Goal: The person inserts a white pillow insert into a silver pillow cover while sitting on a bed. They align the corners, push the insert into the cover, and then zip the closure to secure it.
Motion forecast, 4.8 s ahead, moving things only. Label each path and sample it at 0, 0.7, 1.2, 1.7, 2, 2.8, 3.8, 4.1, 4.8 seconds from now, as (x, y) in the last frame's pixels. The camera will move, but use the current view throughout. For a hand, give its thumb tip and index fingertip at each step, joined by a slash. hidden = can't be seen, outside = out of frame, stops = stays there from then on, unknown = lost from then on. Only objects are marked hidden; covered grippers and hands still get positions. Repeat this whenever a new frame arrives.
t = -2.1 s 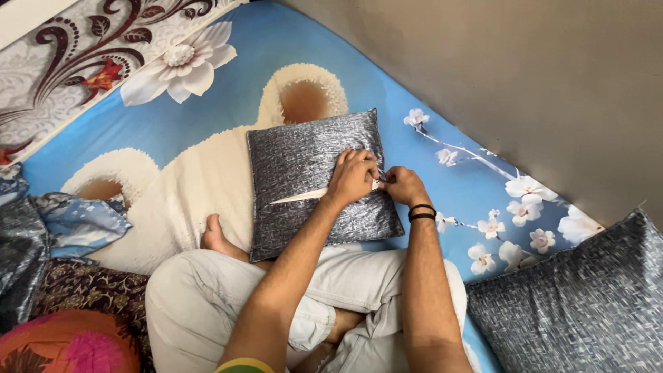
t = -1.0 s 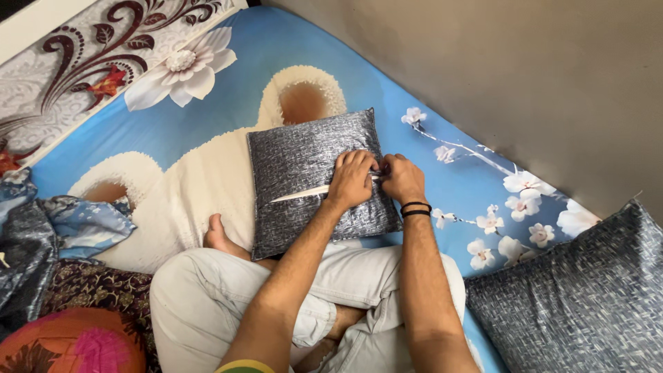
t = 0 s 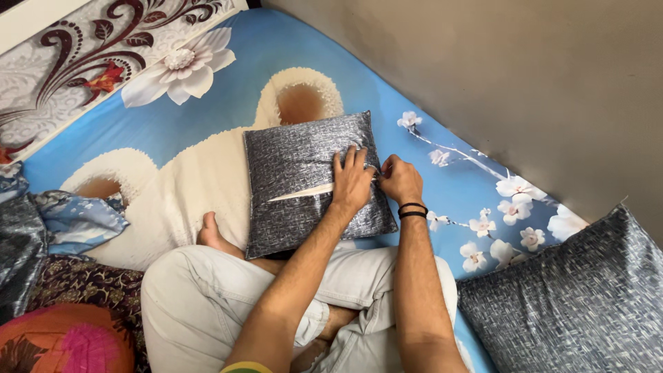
left hand: (363, 183)/(370, 175) (357, 181)/(365, 170) (356, 173)/(366, 165) (363, 176)/(369, 169) (365, 181)/(375, 176) (366, 174)/(368, 174) (368, 184)/(374, 176) (367, 181)/(370, 173) (379, 185)/(375, 173)

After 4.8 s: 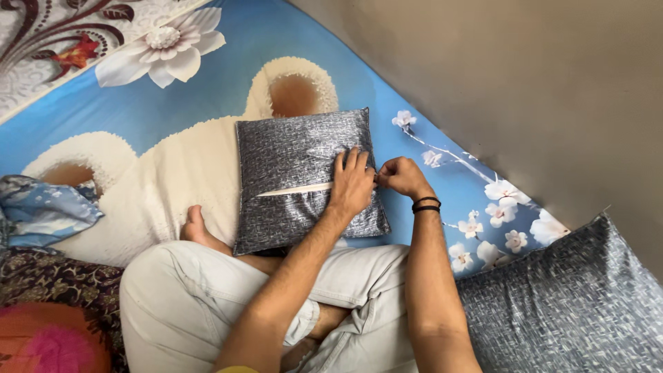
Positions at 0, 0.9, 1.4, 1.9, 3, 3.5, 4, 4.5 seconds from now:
left hand: (372, 186)/(367, 174) (364, 186)/(365, 179) (368, 187)/(366, 172) (371, 182)/(368, 178) (368, 186)/(363, 183) (362, 174)/(365, 175) (363, 174)/(365, 173) (372, 183)/(364, 173)

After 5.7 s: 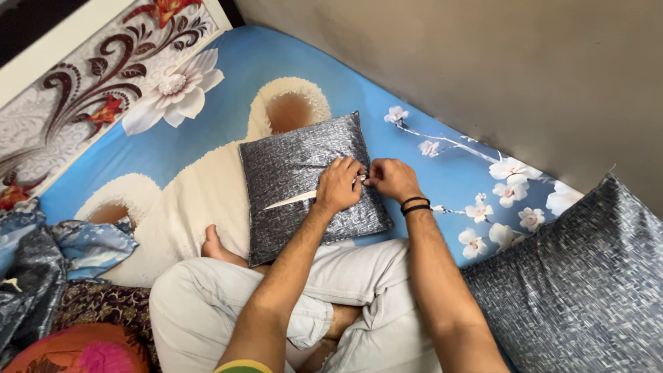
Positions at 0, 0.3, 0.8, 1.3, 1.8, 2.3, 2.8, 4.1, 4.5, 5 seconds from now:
small silver zippered pillow: (310, 186) (308, 187) (308, 186) (309, 187) (313, 184) (313, 188) (308, 188) (293, 202) (298, 205) (307, 207)
left hand: (356, 179)/(358, 173) (354, 177)/(357, 173) (356, 181)/(358, 177) (361, 182)/(361, 174) (366, 176)/(365, 163) (332, 145)/(326, 128) (262, 158)/(251, 158) (302, 157)/(295, 144) (291, 147)/(292, 141) (318, 140)/(317, 143)
right hand: (367, 182)/(375, 178) (368, 177)/(372, 175) (380, 175)/(386, 178) (380, 176)/(385, 177) (380, 171)/(383, 173) (365, 200)/(375, 186) (356, 145)/(368, 132) (311, 142)/(313, 140) (312, 143)/(309, 140) (308, 139)/(308, 138)

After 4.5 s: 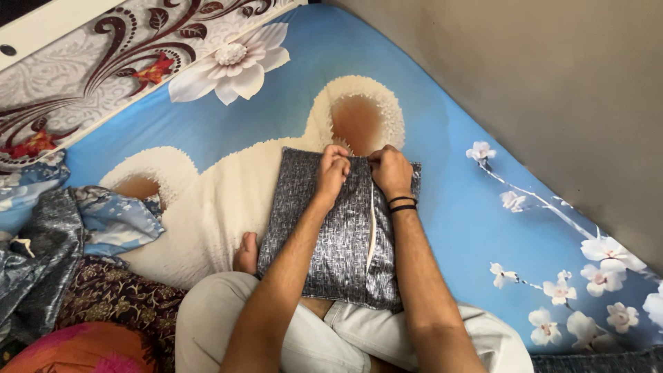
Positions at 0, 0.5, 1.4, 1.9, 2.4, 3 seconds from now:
small silver zippered pillow: (341, 228) (346, 229) (350, 227) (356, 229) (355, 225) (351, 222)
left hand: (345, 161)/(348, 154) (369, 153)/(366, 155) (366, 156)/(367, 159) (376, 158)/(377, 158) (377, 156)/(375, 160) (381, 155)/(374, 157)
right hand: (372, 163)/(370, 159) (372, 161)/(372, 159) (368, 164)/(369, 164) (373, 159)/(370, 157) (372, 159)/(367, 158) (371, 172)/(370, 173)

